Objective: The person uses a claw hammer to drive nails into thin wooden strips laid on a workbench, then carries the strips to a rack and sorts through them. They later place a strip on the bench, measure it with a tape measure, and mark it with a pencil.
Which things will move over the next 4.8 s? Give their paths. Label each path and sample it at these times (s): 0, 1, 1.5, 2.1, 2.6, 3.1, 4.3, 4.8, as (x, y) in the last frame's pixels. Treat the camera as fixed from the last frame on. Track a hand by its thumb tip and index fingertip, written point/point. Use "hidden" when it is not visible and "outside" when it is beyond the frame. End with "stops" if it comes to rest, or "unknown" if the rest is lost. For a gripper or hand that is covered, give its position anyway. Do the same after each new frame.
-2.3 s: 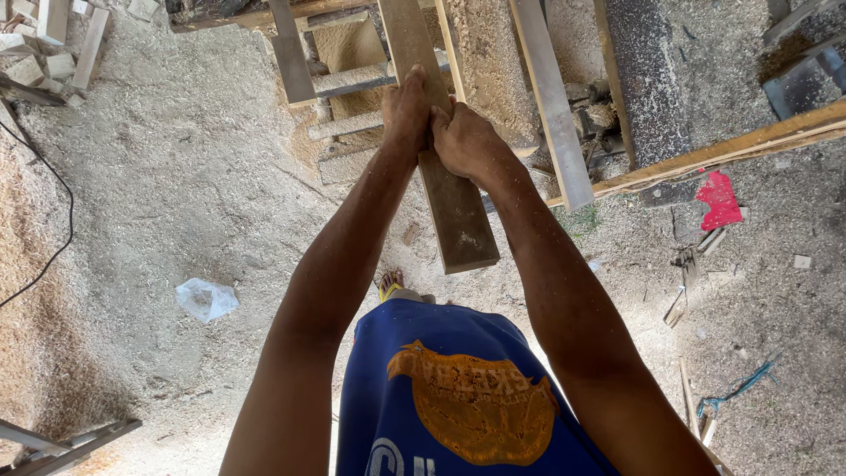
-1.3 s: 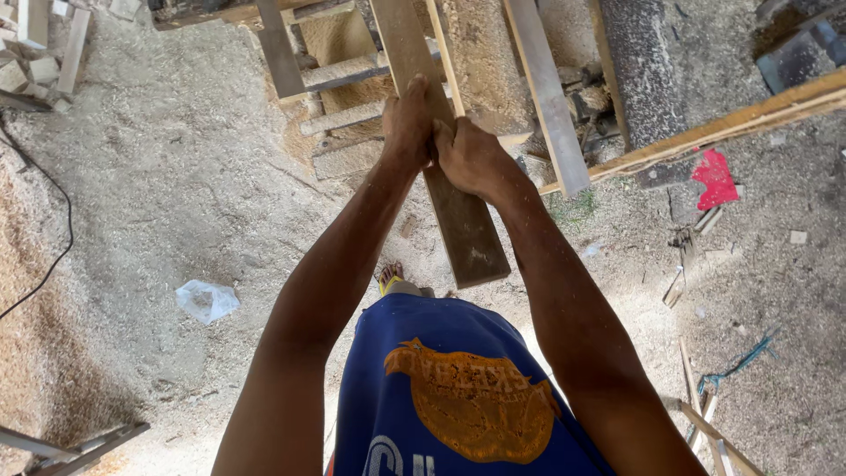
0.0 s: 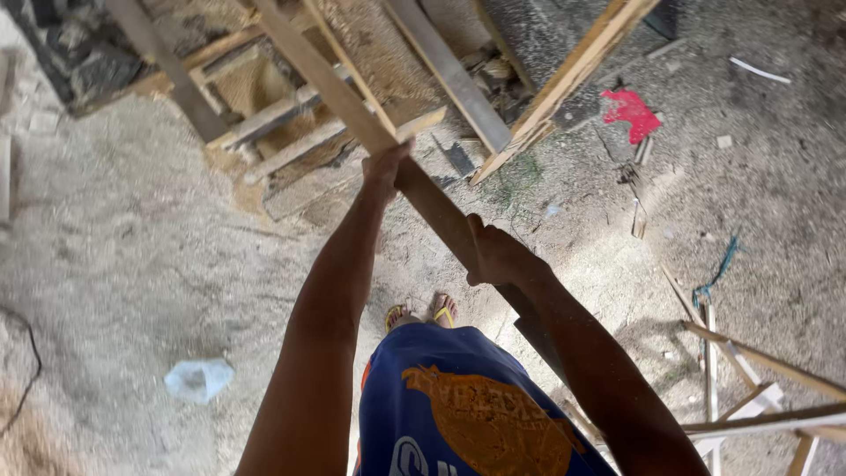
pair of long thin wooden strips: (403, 172) (651, 105) outside outside (250, 167) (22, 229) (86, 93) (84, 101)
left hand: (415, 143)/(390, 158) (694, 127)/(686, 109) outside outside (307, 164)/(286, 161) (121, 247)/(58, 254) (96, 72)/(85, 84) (107, 99)/(81, 101)
right hand: (472, 286)/(473, 221) (691, 139)/(727, 84) unknown

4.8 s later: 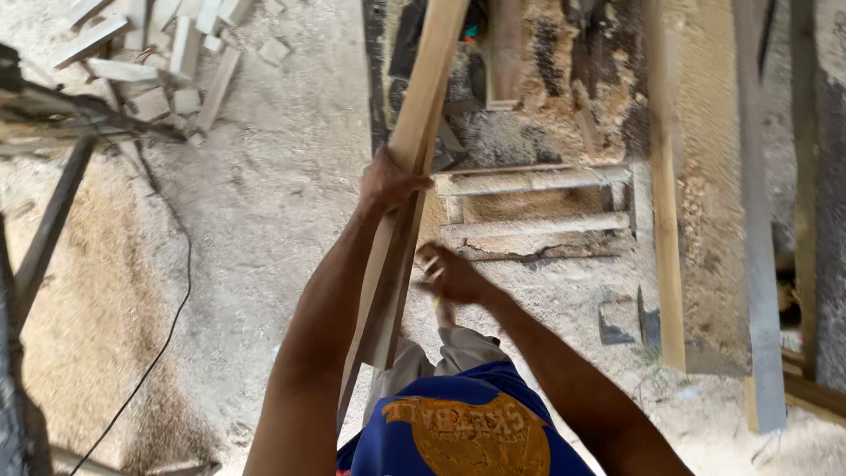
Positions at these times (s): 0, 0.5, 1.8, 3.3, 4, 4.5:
pair of long thin wooden strips: (403, 172) (395, 192) (205, 217) outside outside (5, 470)
left hand: (430, 188)/(395, 162) (402, 264)/(371, 239) (298, 257)/(197, 217) outside outside outside
right hand: (415, 267)/(426, 246) (383, 163)/(385, 153) (218, 252)/(202, 208) outside outside (9, 318)/outside

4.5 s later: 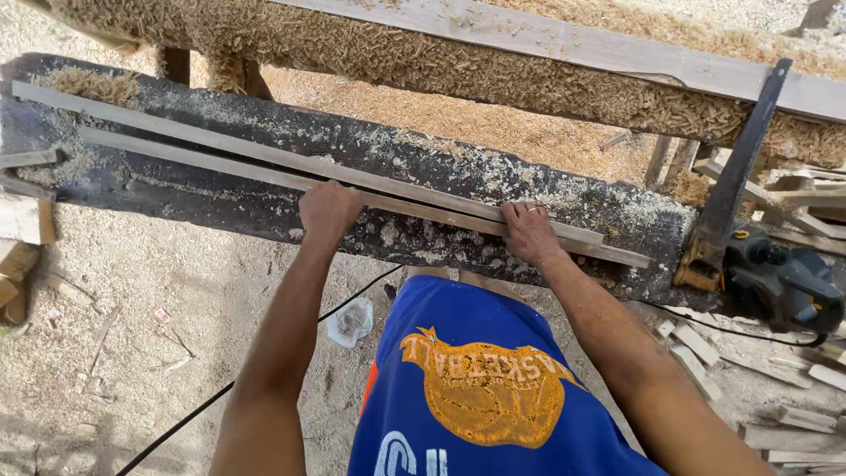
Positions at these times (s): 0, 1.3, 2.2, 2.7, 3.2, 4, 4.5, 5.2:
pair of long thin wooden strips: (357, 186) (468, 224) (454, 224) (479, 240) stops
orange pencil: hidden (726, 279) (726, 279) (726, 279) (711, 275) outside outside outside
left hand: (359, 200)/(344, 197) (540, 262)/(554, 231) (541, 272)/(539, 239) (648, 310)/(663, 280) (661, 294)/(674, 269) outside outside outside
right hand: (506, 240)/(504, 205) (588, 268)/(631, 259) (593, 269)/(613, 263) (693, 290)/(707, 275) (694, 281)/(696, 271) outside outside outside

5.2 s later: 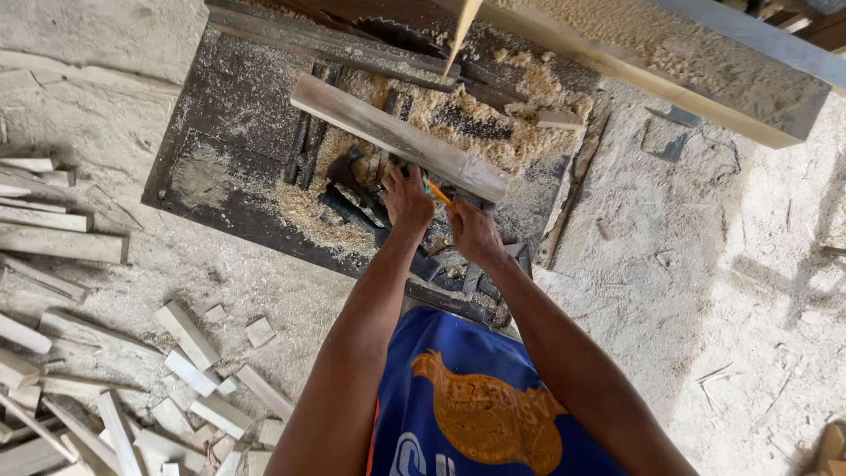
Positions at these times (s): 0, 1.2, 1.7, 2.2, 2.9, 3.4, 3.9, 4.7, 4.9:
orange pencil: (440, 196) outside outside outside outside outside outside outside outside
teal tape measure with yellow blade: (403, 172) outside outside outside outside outside outside outside outside
left hand: (429, 190)/(410, 157) outside/(341, 439) outside outside outside outside outside outside outside
right hand: (452, 211)/(451, 211) outside/(325, 475) outside outside outside outside outside outside outside

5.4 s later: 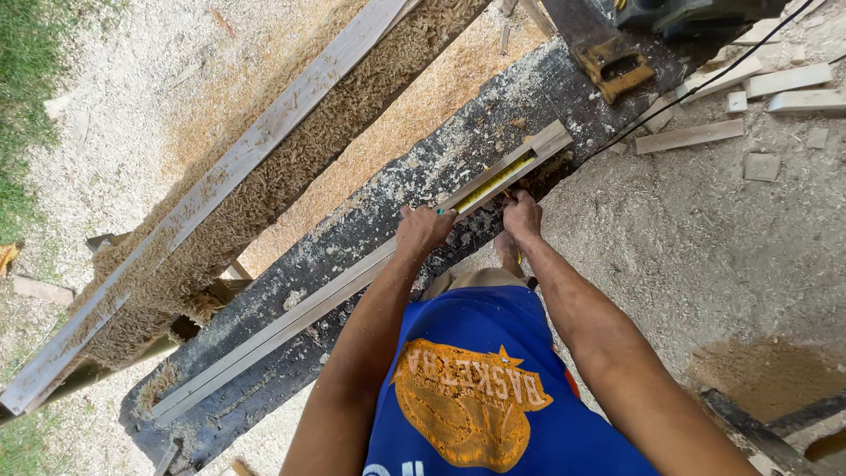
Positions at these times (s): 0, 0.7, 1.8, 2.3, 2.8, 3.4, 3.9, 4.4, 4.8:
orange pencil: (509, 196) (507, 196) (505, 165) (517, 186) (525, 184) (520, 178) (518, 150) (504, 143) (346, 269)
teal tape measure with yellow blade: (439, 213) (435, 213) (419, 224) (417, 244) (422, 247) (421, 243) (268, 330) (283, 319) (285, 320)
left hand: (455, 206)/(433, 229) (451, 205)/(430, 225) (422, 224)/(404, 232) (428, 239)/(407, 249) (432, 242)/(409, 252) (432, 238)/(409, 248) (300, 317)/(275, 324) (304, 312)/(278, 323) (304, 310)/(280, 320)
right hand: (507, 197)/(507, 188) (507, 197)/(505, 190) (495, 173)/(501, 168) (506, 191)/(509, 188) (508, 193)/(509, 191) (507, 187)/(510, 189) (504, 165)/(510, 160) (495, 155)/(505, 147) (343, 267)/(352, 263)

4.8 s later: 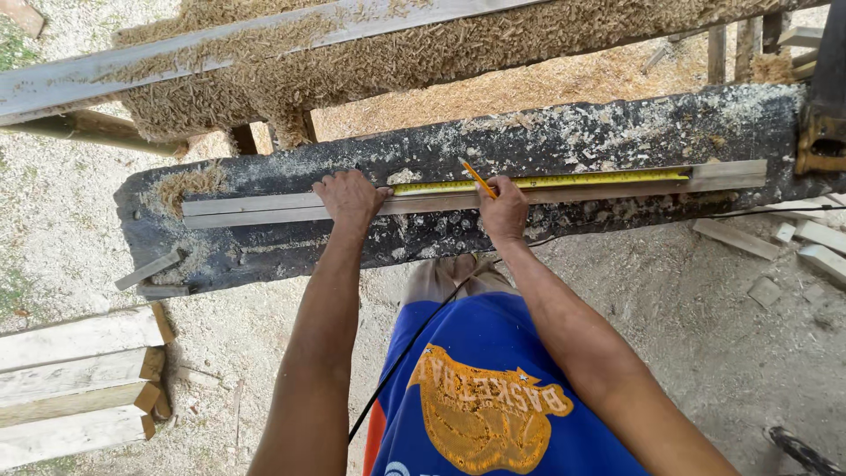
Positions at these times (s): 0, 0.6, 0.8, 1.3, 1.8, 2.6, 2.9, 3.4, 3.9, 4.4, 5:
orange pencil: (478, 180) (479, 164) (479, 161) (477, 160) (413, 188) (420, 185) (417, 187) (420, 185) (529, 171) (523, 169) (556, 185)
teal tape measure with yellow blade: (375, 193) (368, 194) (320, 198) (329, 196) (329, 197) (330, 197) (329, 197) (330, 197) (311, 198) (454, 188) (458, 188)
left hand: (392, 194)/(357, 189) (385, 196)/(352, 187) (344, 200)/(307, 193) (343, 200)/(309, 194) (344, 200)/(309, 192) (345, 200)/(313, 195) (344, 200)/(313, 194) (344, 201)/(312, 195) (335, 203)/(297, 197) (464, 187)/(434, 181) (466, 190)/(444, 187)
right hand: (476, 176)/(489, 177) (473, 174)/(484, 176) (476, 175)/(485, 178) (459, 170)/(465, 180) (380, 191)/(387, 190) (389, 189)/(394, 191) (389, 190)/(393, 193) (389, 189)/(394, 192) (496, 163)/(497, 168) (492, 162)/(494, 165) (521, 192)/(526, 188)

